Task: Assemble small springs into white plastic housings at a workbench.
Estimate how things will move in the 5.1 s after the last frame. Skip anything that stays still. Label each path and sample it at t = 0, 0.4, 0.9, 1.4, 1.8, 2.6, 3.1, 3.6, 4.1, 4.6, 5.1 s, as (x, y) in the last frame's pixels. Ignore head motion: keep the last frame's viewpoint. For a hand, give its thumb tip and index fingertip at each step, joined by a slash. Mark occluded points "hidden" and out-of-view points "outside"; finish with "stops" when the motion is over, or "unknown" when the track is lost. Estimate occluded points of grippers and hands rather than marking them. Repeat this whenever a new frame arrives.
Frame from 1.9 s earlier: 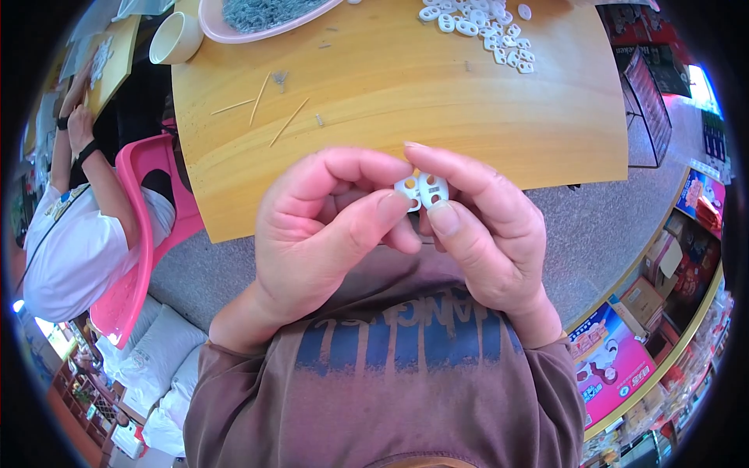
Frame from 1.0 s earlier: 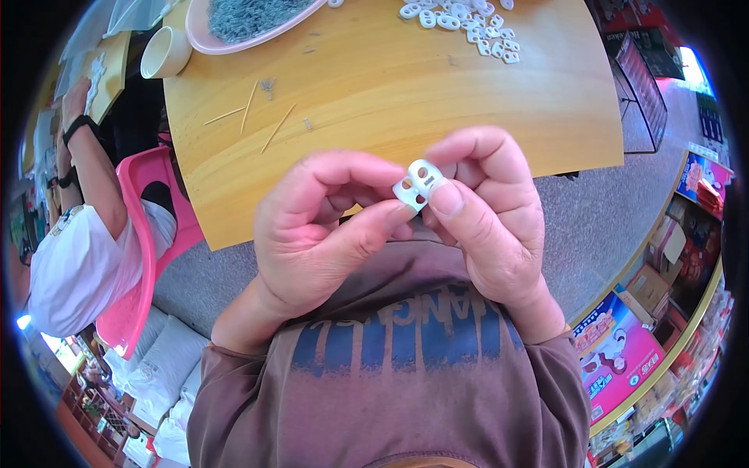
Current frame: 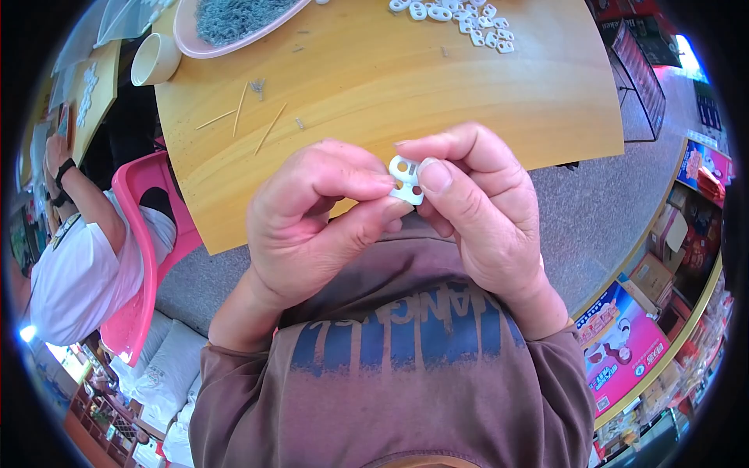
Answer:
white oval plastic housing: (405, 170) (410, 176) (402, 182) (410, 192) (417, 202) (412, 199) (405, 193) (410, 197) (416, 197) (423, 207) (418, 208)
white two-hole plastic insert: (407, 193) (404, 197) (398, 203) (406, 213) (415, 223) (414, 221) (406, 214) (411, 218) (414, 218) (415, 226) (411, 223)
left hand: (391, 211)/(381, 188) (389, 216)/(374, 181) (386, 217)/(369, 170) (392, 233)/(378, 173) (401, 240)/(389, 185) (398, 244)/(393, 220) (391, 234)/(380, 215) (394, 240)/(383, 212) (404, 247)/(375, 173) (403, 250)/(392, 202) (397, 240)/(395, 210)
right hand: (439, 163)/(410, 150) (430, 198)/(407, 152) (423, 209)/(400, 158) (410, 230)/(405, 169) (420, 240)/(413, 181) (424, 235)/(411, 173) (428, 213)/(397, 161) (430, 230)/(400, 166) (436, 224)/(408, 168) (439, 228)/(417, 184) (431, 230)/(413, 190)

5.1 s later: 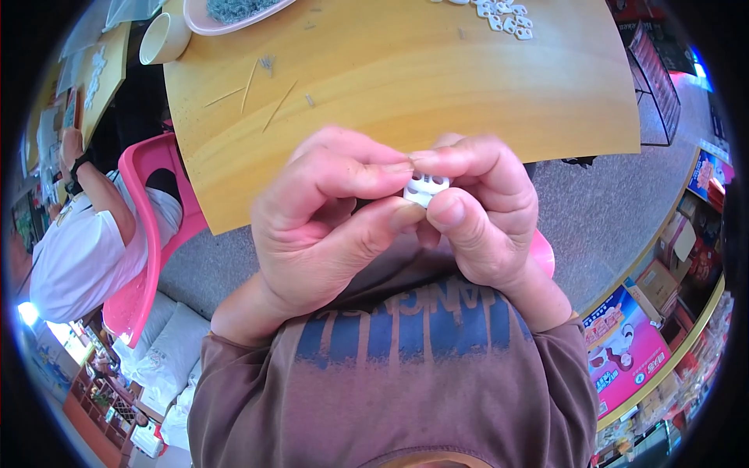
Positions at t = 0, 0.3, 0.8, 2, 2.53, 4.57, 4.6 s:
white oval plastic housing: (427, 183) (416, 175) (417, 194) (346, 97) hidden hidden hidden
white two-hole plastic insert: (419, 198) (408, 187) (409, 205) hidden hidden hidden hidden
left hand: (403, 217)/(402, 183) (395, 208)/(390, 175) (394, 218)/(387, 194) (349, 122)/(330, 72) unknown
right hand: (440, 206)/(422, 163) (441, 194)/(415, 154) (422, 208)/(416, 174) (408, 179)/(388, 100) (431, 120)/(427, 96) (481, 127)/(497, 97) (486, 124)/(501, 97)

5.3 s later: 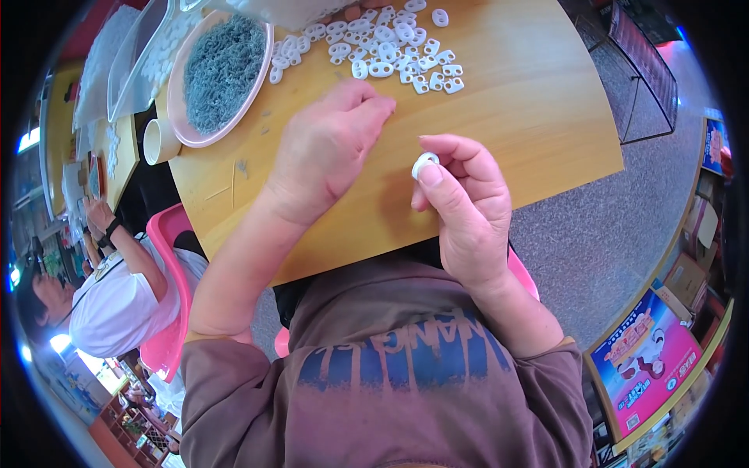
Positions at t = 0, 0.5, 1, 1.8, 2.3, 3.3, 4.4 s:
white oval plastic housing: (424, 165) (440, 169) (458, 169) (489, 169) (473, 177) (440, 192) hidden
small metal spring: hidden hidden hidden (481, 137) (460, 142) (424, 171) (194, 258)
white two-hole plastic insert: (454, 85) (454, 85) (454, 85) (447, 120) (441, 149) hidden hidden
left hand: (377, 122)/(384, 106) (386, 130)/(391, 122) (419, 148)/(425, 142) (443, 88)/(443, 81) (424, 137)/(433, 141) (412, 175)/(417, 157) (204, 248)/(221, 246)
right hand: (431, 170)/(428, 142) (457, 147)/(440, 140) (457, 141)/(439, 150) (500, 133)/(480, 137) (481, 137)/(463, 140) (450, 151)/(431, 161) (329, 342)/(331, 335)

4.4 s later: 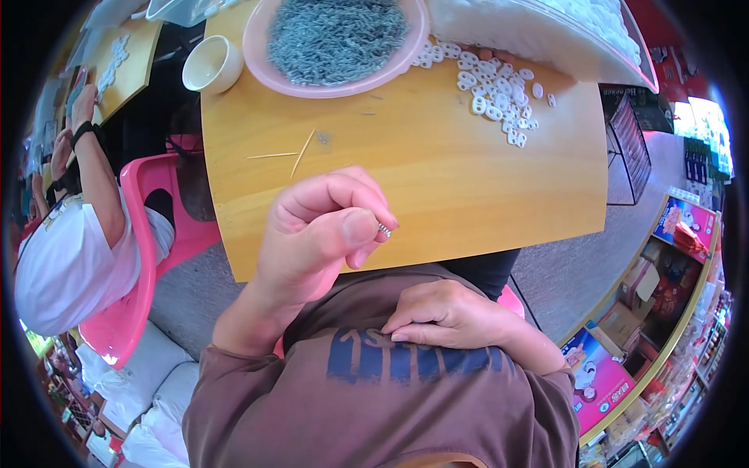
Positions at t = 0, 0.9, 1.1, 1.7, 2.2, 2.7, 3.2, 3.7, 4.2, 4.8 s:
small metal spring: (384, 229) (437, 236) (437, 238) (418, 247) (429, 243) (435, 234) (441, 225) (444, 225) (446, 232) (444, 232)
white two-hole plastic insert: hidden (428, 212) (441, 222) (442, 239) (445, 226) (440, 225) (436, 223) (433, 221) (438, 231) (439, 229)
left hand: (363, 218)/(382, 221) (421, 242)/(429, 229) (421, 241)/(430, 233) (407, 249)/(416, 240) (417, 248)/(422, 233) (420, 235)/(433, 226) (428, 234)/(433, 209) (422, 227)/(415, 200) (427, 235)/(421, 208) (426, 237)/(421, 213)
right hand: (401, 335)/(397, 329) (447, 187)/(433, 183) (458, 194)/(438, 196) (454, 248)/(425, 211) (452, 247)/(448, 222) (456, 232)/(444, 220) (460, 222)/(448, 221) (467, 223)/(453, 218) (470, 231)/(454, 227) (457, 234)/(448, 226)

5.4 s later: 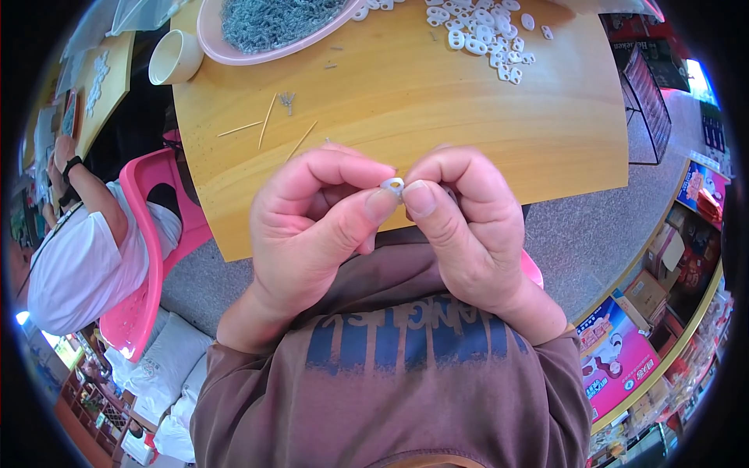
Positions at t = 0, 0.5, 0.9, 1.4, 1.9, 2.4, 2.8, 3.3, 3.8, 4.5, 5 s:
white oval plastic housing: (449, 194) (448, 167) (467, 173) (462, 198) (464, 197) (454, 208) (451, 208) (450, 211) (443, 215) (445, 212) (453, 211)
small metal spring: (403, 175) (399, 169) (397, 176) (424, 199) (430, 212) (434, 216) (429, 212) (429, 208) (429, 212) hidden hidden
white two-hole plastic insert: (393, 188) (380, 166) (378, 174) (404, 195) (411, 207) (416, 214) (411, 209) (413, 208) (417, 211) (422, 212) (430, 219)
left hand: (381, 197)/(377, 172) (367, 171)/(367, 150) (365, 176)/(365, 154) (391, 194)/(395, 173) (399, 207)/(411, 176) (408, 211)/(417, 186) (401, 208)/(410, 184) (403, 208)/(408, 182) (406, 213)/(411, 187) (412, 217)/(417, 191) (413, 231)/(425, 190)
right hand: (414, 194)/(411, 184) (461, 156)/(428, 140) (482, 171)/(457, 145) (490, 163)/(450, 180) (488, 185)/(447, 164) (478, 204)/(444, 175) (470, 209)/(444, 179) (470, 213)/(445, 176) (454, 222)/(440, 186) (456, 225)/(445, 184) (474, 220)/(459, 187)

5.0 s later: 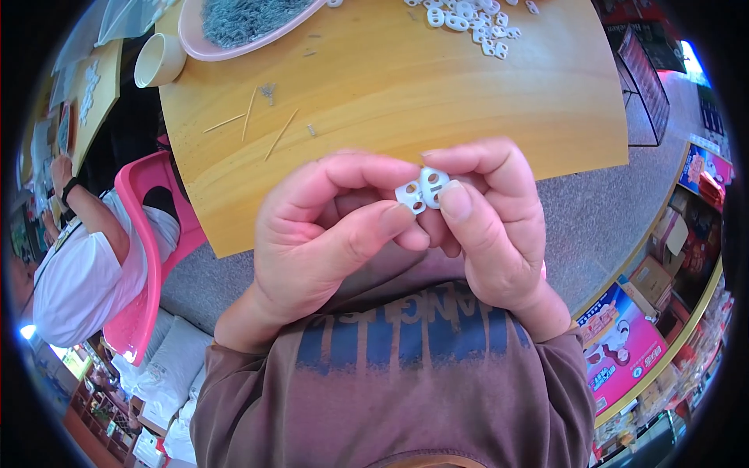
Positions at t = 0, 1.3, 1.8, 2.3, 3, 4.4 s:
white oval plastic housing: (434, 187) (431, 196) (434, 193) (420, 196) (422, 200) (430, 205)
white two-hole plastic insert: (410, 198) (414, 209) (419, 210) (411, 214) (415, 221) (420, 219)
left hand: (391, 211)/(403, 167) (402, 227)/(392, 185) (400, 229)/(396, 190) (401, 230)/(390, 173) (404, 242)/(388, 179) (405, 237)/(400, 196)
right hand: (458, 197)/(439, 161) (462, 199)/(428, 164) (466, 197)/(440, 167) (427, 232)/(419, 169) (425, 252)/(413, 175) (427, 229)/(426, 186)

